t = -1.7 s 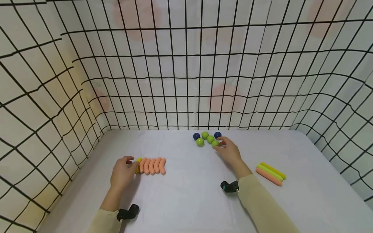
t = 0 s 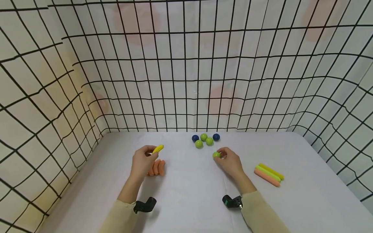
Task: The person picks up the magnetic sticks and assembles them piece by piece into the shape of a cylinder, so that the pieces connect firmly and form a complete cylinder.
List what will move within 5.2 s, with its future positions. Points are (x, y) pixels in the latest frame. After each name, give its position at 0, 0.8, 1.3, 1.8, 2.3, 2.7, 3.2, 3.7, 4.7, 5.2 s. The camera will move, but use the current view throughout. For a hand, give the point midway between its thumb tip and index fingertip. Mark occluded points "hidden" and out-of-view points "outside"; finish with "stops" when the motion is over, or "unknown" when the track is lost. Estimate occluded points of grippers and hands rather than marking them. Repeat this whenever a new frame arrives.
yellow curved magnetic stick: (157, 150) (189, 156) (193, 160) (193, 161) (194, 162) (194, 162) (195, 163) (193, 161) (203, 157) (214, 160)
green magnetic ball: (216, 155) (214, 158) (210, 160) (206, 161) (205, 162) (205, 162) (206, 162) (205, 164) (203, 170) (204, 170)
left hand: (160, 151) (192, 157) (195, 160) (196, 162) (197, 162) (197, 162) (197, 162) (196, 161) (195, 155) (182, 154)
right hand: (219, 154) (216, 157) (212, 159) (208, 161) (208, 162) (207, 162) (208, 161) (206, 163) (206, 164) (211, 164)

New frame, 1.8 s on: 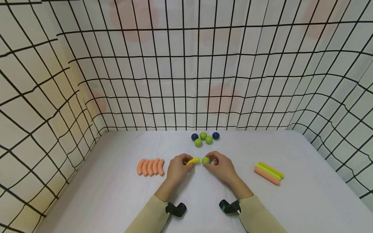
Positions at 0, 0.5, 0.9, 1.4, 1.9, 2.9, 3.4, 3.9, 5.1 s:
yellow curved magnetic stick: (193, 161) (193, 161) (193, 161) (195, 162) (193, 161) (203, 156) (214, 159) (220, 164) (220, 164)
green magnetic ball: (206, 161) (204, 161) (204, 161) (206, 161) (204, 163) (202, 169) (204, 169) (208, 172) (207, 168)
left hand: (196, 161) (196, 161) (196, 161) (196, 161) (196, 160) (194, 154) (182, 153) (158, 151) (142, 163)
right hand: (208, 160) (207, 161) (207, 161) (208, 160) (206, 162) (206, 163) (211, 163) (215, 166) (218, 165)

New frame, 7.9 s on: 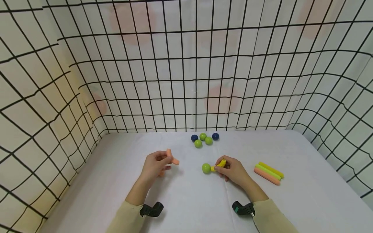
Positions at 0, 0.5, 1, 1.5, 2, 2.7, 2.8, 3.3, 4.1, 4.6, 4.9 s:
yellow curved magnetic stick: (220, 166) (220, 165) (220, 166) (220, 166) (220, 166) (220, 163) (220, 162) (220, 162) (216, 159) (209, 158) (206, 159)
pink curved magnetic stick: (172, 158) (183, 160) (190, 163) (193, 165) (193, 165) (194, 168) (195, 168) (197, 170) (199, 175) (204, 179) (205, 179)
left hand: (175, 155) (185, 158) (192, 160) (194, 162) (194, 161) (195, 163) (196, 164) (198, 167) (201, 173) (205, 179) (206, 180)
right hand: (218, 167) (218, 167) (218, 166) (217, 167) (217, 167) (218, 160) (219, 160) (218, 157) (218, 157) (211, 157) (210, 158)

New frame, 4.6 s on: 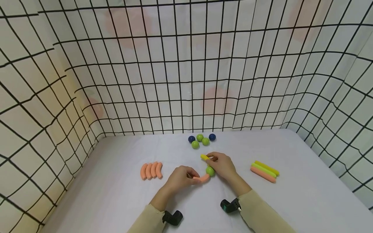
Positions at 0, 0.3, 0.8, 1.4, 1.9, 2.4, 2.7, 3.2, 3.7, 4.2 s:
left hand: (203, 179) (204, 180) (204, 180) (199, 169) (193, 155) (195, 144) (197, 141) (199, 144) (198, 146) (194, 146)
right hand: (209, 158) (207, 158) (209, 163) (210, 166) stops

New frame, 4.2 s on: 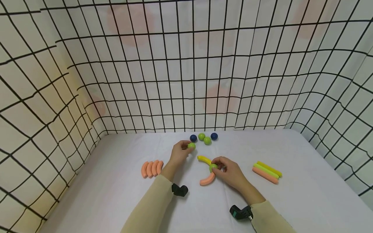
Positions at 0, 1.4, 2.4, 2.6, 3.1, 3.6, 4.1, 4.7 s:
green magnetic ball: (191, 146) (193, 159) (191, 162) (192, 162) (194, 161) (198, 158) stops
left hand: (195, 145) (197, 157) (196, 161) (195, 161) (193, 160) (192, 158) (192, 145) (195, 135)

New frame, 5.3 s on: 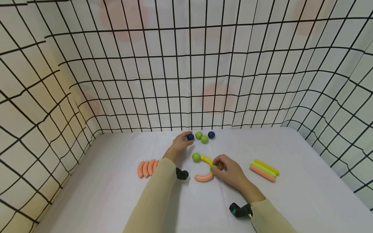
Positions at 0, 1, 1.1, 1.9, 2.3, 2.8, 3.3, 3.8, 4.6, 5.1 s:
dark blue magnetic ball: (190, 137) (186, 141) (186, 142) (188, 159) (189, 167) (190, 170) (190, 172) (191, 172) stops
left hand: (195, 136) (191, 139) (191, 140) (193, 157) (193, 166) (194, 169) (195, 170) stops
right hand: (214, 166) (215, 165) (214, 165) (209, 170) (207, 176) stops

